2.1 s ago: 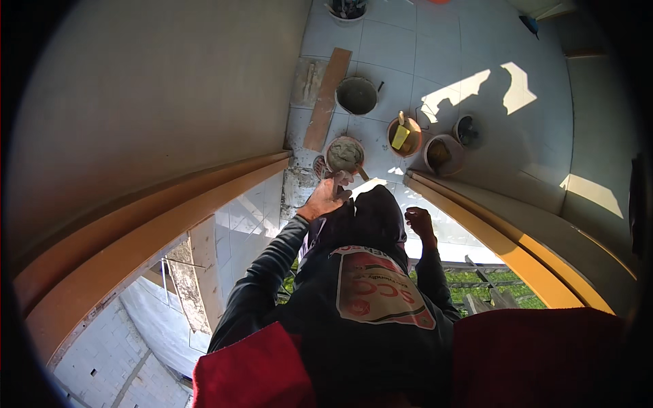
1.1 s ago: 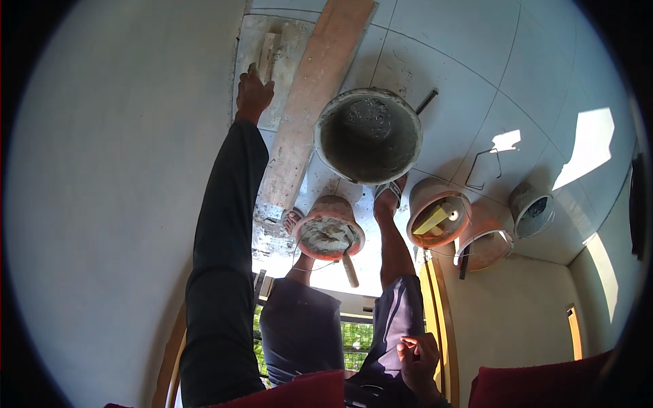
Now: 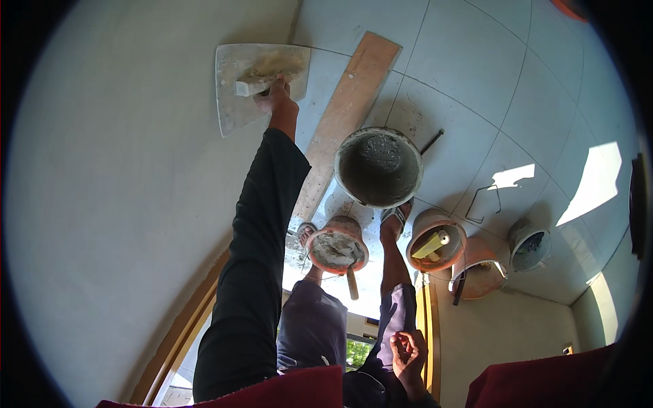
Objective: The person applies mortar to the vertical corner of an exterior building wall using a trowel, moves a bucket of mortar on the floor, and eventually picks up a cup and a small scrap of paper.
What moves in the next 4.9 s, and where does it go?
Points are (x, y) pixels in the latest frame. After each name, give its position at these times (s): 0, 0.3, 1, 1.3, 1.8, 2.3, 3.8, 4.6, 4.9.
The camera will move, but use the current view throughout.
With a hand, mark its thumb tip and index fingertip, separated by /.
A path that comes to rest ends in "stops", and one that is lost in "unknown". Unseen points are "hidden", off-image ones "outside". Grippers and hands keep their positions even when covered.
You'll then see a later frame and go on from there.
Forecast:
large square plastering hawk with handle: (259, 84) (273, 68) (270, 73) (268, 73) (268, 73) (268, 73) (268, 73) hidden hidden
left hand: (283, 75)/(258, 79) (291, 89)/(267, 81) (262, 83)/(259, 61) (302, 195)/(292, 170) (304, 319)/(296, 303) (264, 304)/(258, 292) (255, 319)/(257, 307) (400, 375)/(403, 365) (435, 379)/(440, 369)
right hand: (392, 338)/(397, 335) (396, 337)/(400, 336) (387, 337)/(391, 336) (381, 333)/(385, 333) (370, 327)/(375, 321) (391, 365)/(394, 358) (355, 376)/(358, 370) (351, 370)/(346, 364) (353, 376)/(350, 374)

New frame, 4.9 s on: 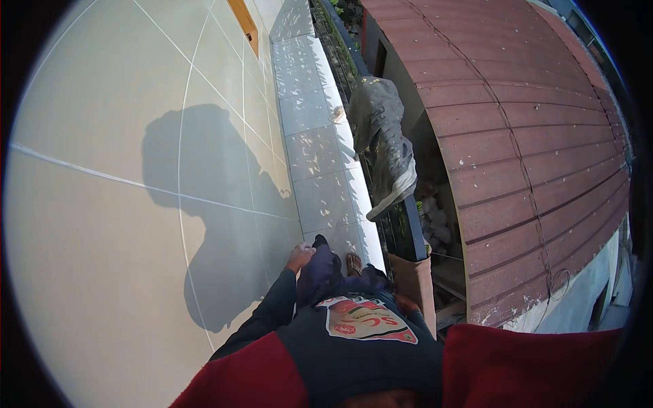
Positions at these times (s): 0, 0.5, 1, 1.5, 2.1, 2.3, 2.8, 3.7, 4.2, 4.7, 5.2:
clear plastic cup of dark drink: hidden (244, 38) (244, 38) (244, 38) (246, 54) (249, 51) (231, 21) outside outside outside outside
left hand: (314, 250)/(310, 248) (291, 177)/(288, 180) (284, 97)/(282, 102) (265, 44)/(251, 45) (254, 59)/(243, 57) (257, 56)/(246, 55) (237, 27)/(223, 28) outside outside outside/(230, 6) (239, 0)/(232, 9)
right hand: (389, 296)/(386, 302) (366, 204)/(364, 210) (352, 121)/(350, 127) (342, 67)/(341, 73) (327, 39)/(329, 45) (315, 25)/(318, 29) (255, 14)/(250, 16) outside outside outside outside

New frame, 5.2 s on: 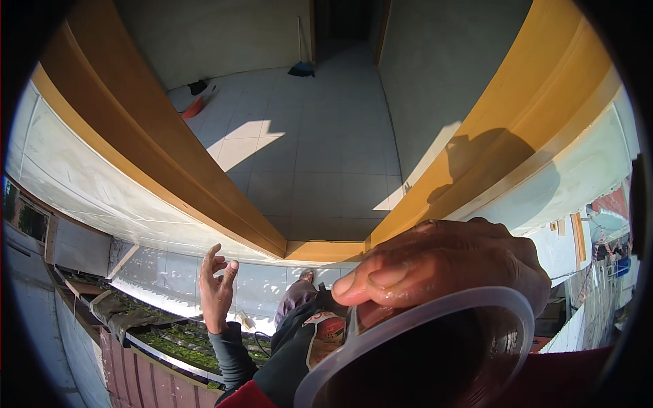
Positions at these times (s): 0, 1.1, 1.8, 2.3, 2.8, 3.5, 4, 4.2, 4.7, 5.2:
clear plastic cup of dark drink: (418, 362) (573, 317) (471, 313) (324, 241) (311, 265) (295, 262) (302, 240) stops
left hand: (235, 262)/(218, 246) (305, 307)/(305, 284) (308, 305)/(309, 284) (333, 273)/(304, 232) (334, 271)/(314, 247) (310, 288)/(296, 263) (270, 321)/(258, 316) (287, 338)/(274, 336) (321, 348)/(308, 349) (294, 339)/(283, 339)
right hand: (389, 331)/(375, 269) (498, 309)/(534, 253) (411, 329)/(396, 228) (324, 270)/(319, 221) (325, 288)/(320, 227) (315, 269)/(299, 240) (309, 250)/(303, 225) (308, 253)/(301, 227) (308, 253)/(305, 231) (308, 249)/(309, 226)

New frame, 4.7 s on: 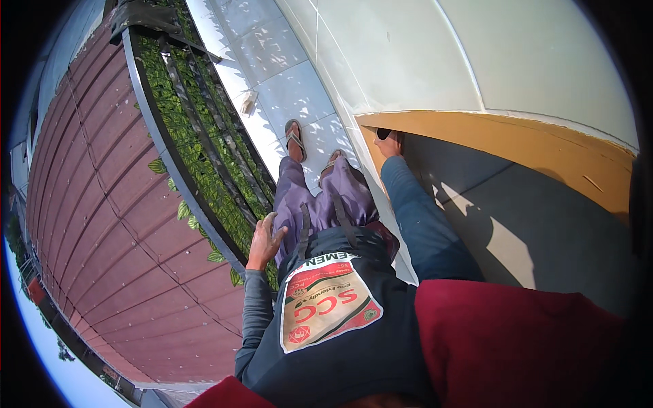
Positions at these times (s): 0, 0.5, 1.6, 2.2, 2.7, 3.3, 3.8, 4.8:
small white rectangular plastering float: (249, 103) (249, 103) (253, 102) (237, 22) outside outside hidden hidden
left hand: (287, 230)/(275, 213) (278, 198)/(268, 181) (255, 114)/(252, 105) (229, 38)/(242, 29) outside outside unknown
right hand: (372, 140)/(393, 125) (379, 143)/(404, 131) (322, 144)/(332, 135) (263, 2)/(261, 12) outside outside unknown

